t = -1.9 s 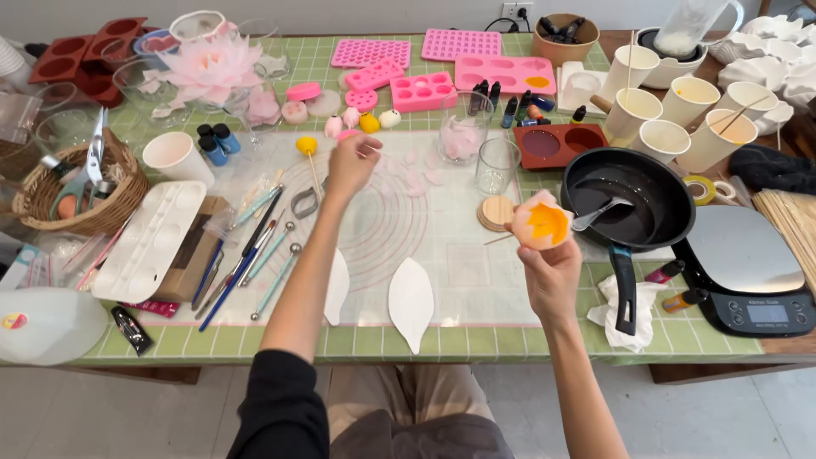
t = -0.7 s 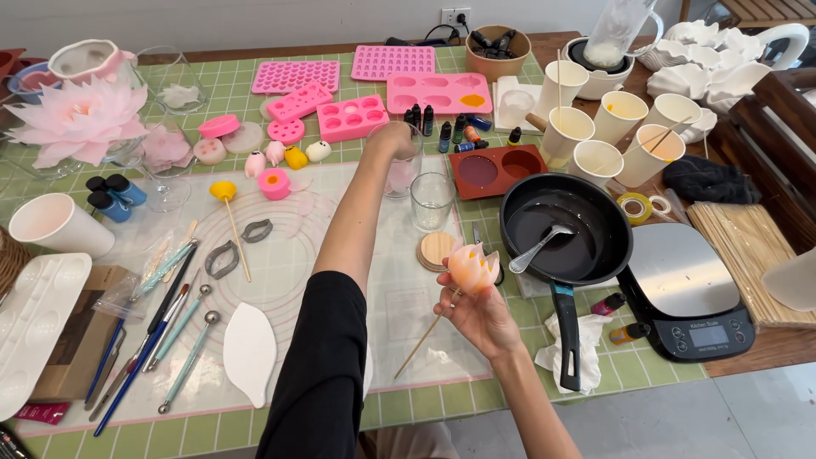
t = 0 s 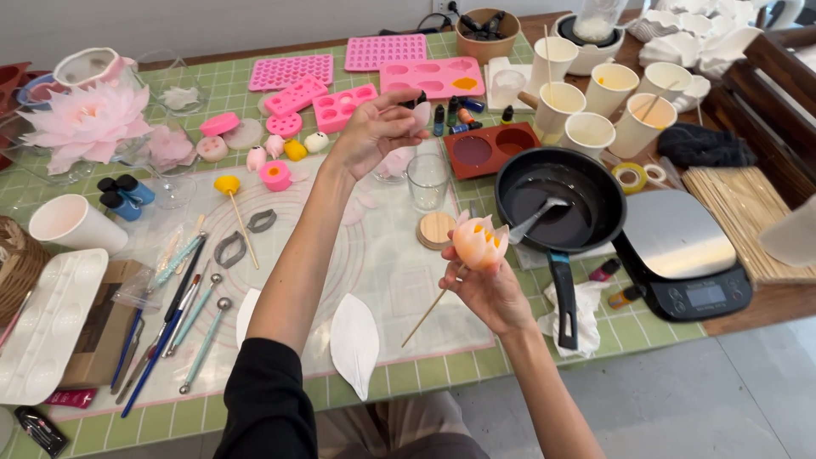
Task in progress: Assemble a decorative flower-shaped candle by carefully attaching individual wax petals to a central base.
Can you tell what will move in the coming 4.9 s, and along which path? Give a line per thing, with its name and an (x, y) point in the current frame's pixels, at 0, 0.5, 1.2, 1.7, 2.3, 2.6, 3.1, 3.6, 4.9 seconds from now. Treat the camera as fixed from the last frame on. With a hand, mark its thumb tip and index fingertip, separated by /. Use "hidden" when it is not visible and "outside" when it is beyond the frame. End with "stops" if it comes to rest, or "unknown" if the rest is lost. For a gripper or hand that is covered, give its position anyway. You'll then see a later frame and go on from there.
pink and orange wax flower on a wooden stick: (479, 244) (498, 271) (509, 269) (512, 267) (511, 260) (513, 257) (458, 265) (454, 271) (459, 259)
pale pink wax petal: (422, 115) (496, 162) hidden hidden (516, 169) (471, 169) (416, 231) (429, 246) (438, 238)
left hand: (409, 120)/(418, 92) (490, 175)/(506, 151) (516, 179)/(518, 174) (523, 187)/(520, 183) (509, 159)/(501, 157) (458, 157)/(454, 161) (405, 218)/(395, 215) (425, 232)/(419, 226) (418, 232)/(428, 222)
right hand: (501, 267)/(460, 233) (518, 300)/(476, 256) (530, 299)/(484, 261) (533, 297)/(486, 261) (499, 295)/(502, 244) (480, 283)/(517, 241) (427, 293)/(468, 250) (423, 295)/(464, 254) (426, 284)/(455, 222)

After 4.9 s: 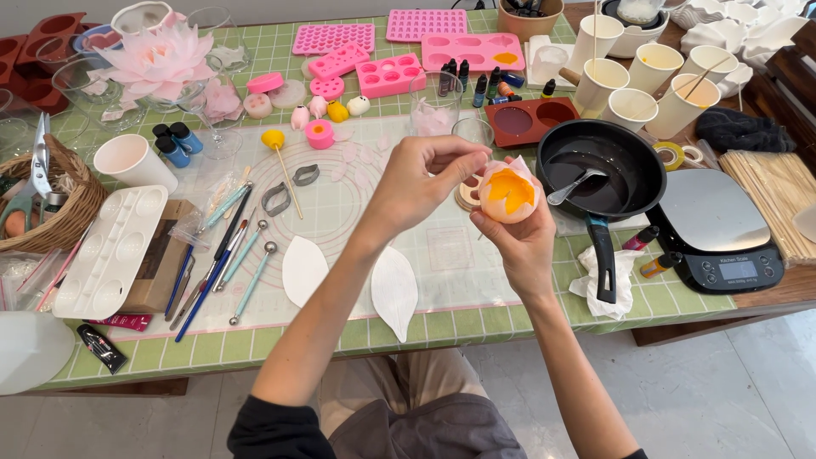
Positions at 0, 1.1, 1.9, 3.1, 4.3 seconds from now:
left hand: (477, 160)/(485, 155) (494, 184)/(497, 178) (479, 167)/(481, 173) (479, 165)/(484, 165) (502, 221)/(487, 153)
right hand: (476, 215)/(508, 160) (477, 228)/(500, 180) (474, 228)/(479, 188) (472, 223)/(487, 172) (474, 202)/(499, 165)

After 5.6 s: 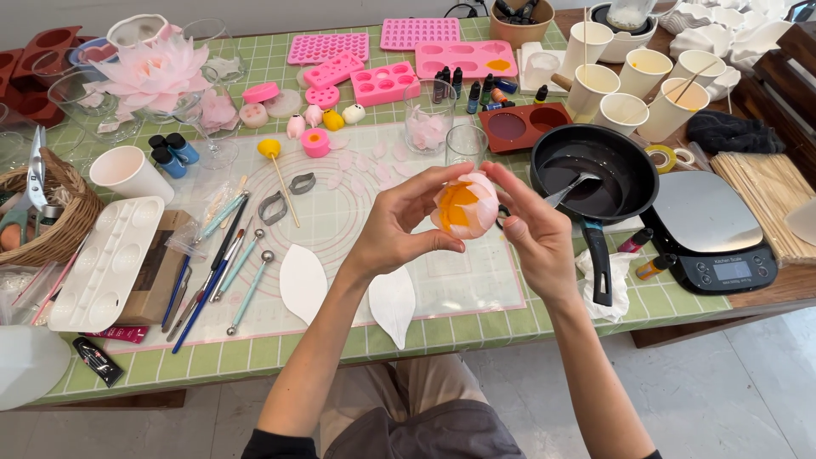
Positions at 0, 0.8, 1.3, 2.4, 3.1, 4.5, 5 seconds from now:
pink and orange wax flower on a wooden stick: (465, 207) (450, 197) (455, 203) (512, 185) (489, 210) (478, 218) (483, 217)
left hand: (462, 251)/(465, 166) (438, 240)/(448, 164) (442, 244)/(455, 171) (510, 196)/(499, 156) (470, 188)/(467, 182) (475, 187)/(480, 178) (492, 173)/(483, 172)
right hand: (506, 220)/(498, 167) (460, 231)/(482, 185) (462, 231)/(484, 194) (486, 216)/(507, 170) (473, 247)/(483, 182) (468, 258)/(468, 200) (471, 253)/(468, 198)

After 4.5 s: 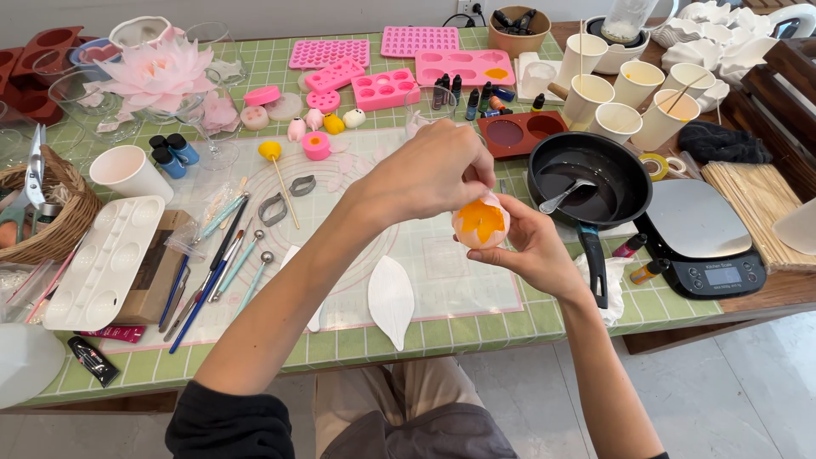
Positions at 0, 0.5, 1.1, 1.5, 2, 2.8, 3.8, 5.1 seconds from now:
pink and orange wax flower on a wooden stick: (481, 221) (485, 220) (488, 211) (488, 212) (497, 204) (531, 186) (519, 178) (538, 231)
left hand: (478, 190)/(484, 181) (495, 176)/(486, 175) (466, 179)/(468, 174) (470, 182)/(475, 177) (472, 171)/(477, 165) (422, 108)/(431, 104) (422, 110)/(422, 111) (540, 158)/(544, 154)
right hand: (471, 260)/(471, 203) (474, 255)/(470, 201) (472, 246)/(472, 192) (472, 248)/(476, 193) (480, 237)/(491, 183) (511, 212)/(511, 185) (508, 197)/(498, 177) (530, 252)/(517, 224)

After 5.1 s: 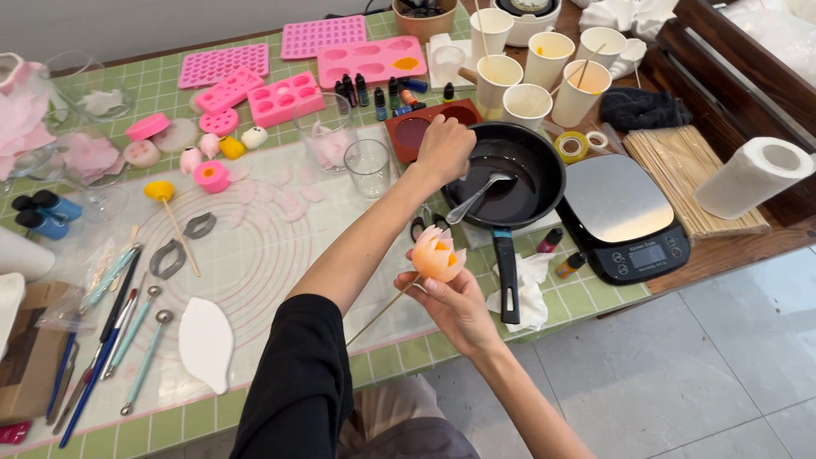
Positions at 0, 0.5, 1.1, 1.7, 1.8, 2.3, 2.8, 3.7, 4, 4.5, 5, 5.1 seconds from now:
pink and orange wax flower on a wooden stick: (439, 255) (444, 254) (436, 258) (397, 268) (388, 270) (367, 274) (375, 265) (375, 258) (374, 258) (371, 263) (376, 241) (361, 249)
pale pink wax petal: hidden hidden (422, 145) (310, 231) (314, 242) (333, 248) (343, 249) (349, 241) (352, 239) (351, 243) hidden hidden
left hand: (455, 158)/(458, 153) (462, 175)/(457, 165) (417, 137)/(412, 135) (300, 219)/(290, 214) (304, 224)/(294, 222) (318, 233)/(314, 234) (342, 247)/(337, 241) (337, 230)/(344, 219) (346, 235)/(351, 226) (353, 252)/(349, 234) (373, 312)/(320, 194) (372, 305)/(314, 195)
right hand: (430, 282)/(419, 248) (436, 280)/(425, 249) (407, 288)/(444, 224) (362, 304)/(374, 234) (349, 306)/(374, 239) (330, 303)/(374, 249) (339, 293)/(383, 240) (340, 289)/(359, 233) (337, 291)/(360, 237) (333, 292)/(356, 239) (337, 272)/(370, 221) (341, 268)/(370, 218)

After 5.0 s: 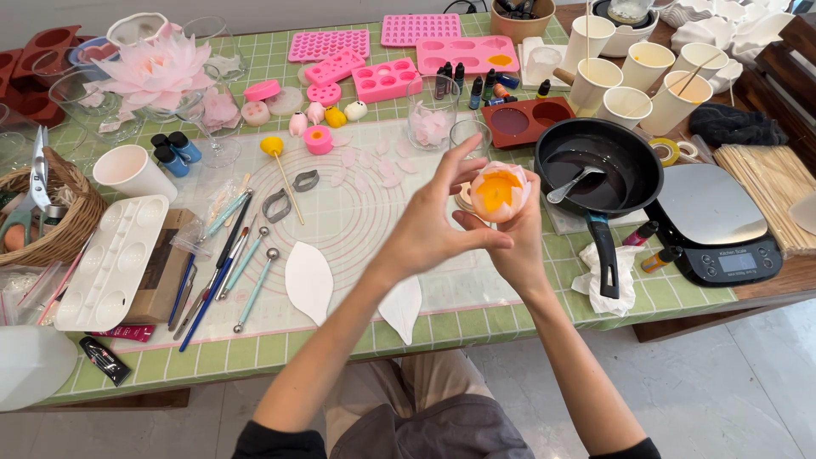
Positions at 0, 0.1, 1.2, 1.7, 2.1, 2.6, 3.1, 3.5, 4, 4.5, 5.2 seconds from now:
pink and orange wax flower on a wooden stick: (500, 193) (493, 193) (462, 199) (456, 195) (456, 190) (451, 186) (447, 184) (454, 172) (502, 176) (507, 181) (547, 177)
left hand: (506, 245)/(476, 136) (506, 238)/(474, 135) (480, 243)/(463, 145) (470, 240)/(458, 145) (469, 231)/(451, 138) (467, 226)/(440, 135) (465, 225)/(437, 131) (470, 207)/(445, 120) (499, 165)/(498, 143) (516, 164)/(499, 148) (419, 92)/(428, 87)
right hand: (459, 216)/(497, 174) (461, 215)/(496, 172) (462, 228)/(480, 182) (467, 221)/(492, 184) (470, 218)/(493, 188) (456, 227)/(479, 171) (463, 228)/(479, 169) (465, 217)/(484, 161) (472, 201)/(488, 152) (487, 209)/(496, 170) (526, 204)/(526, 173)

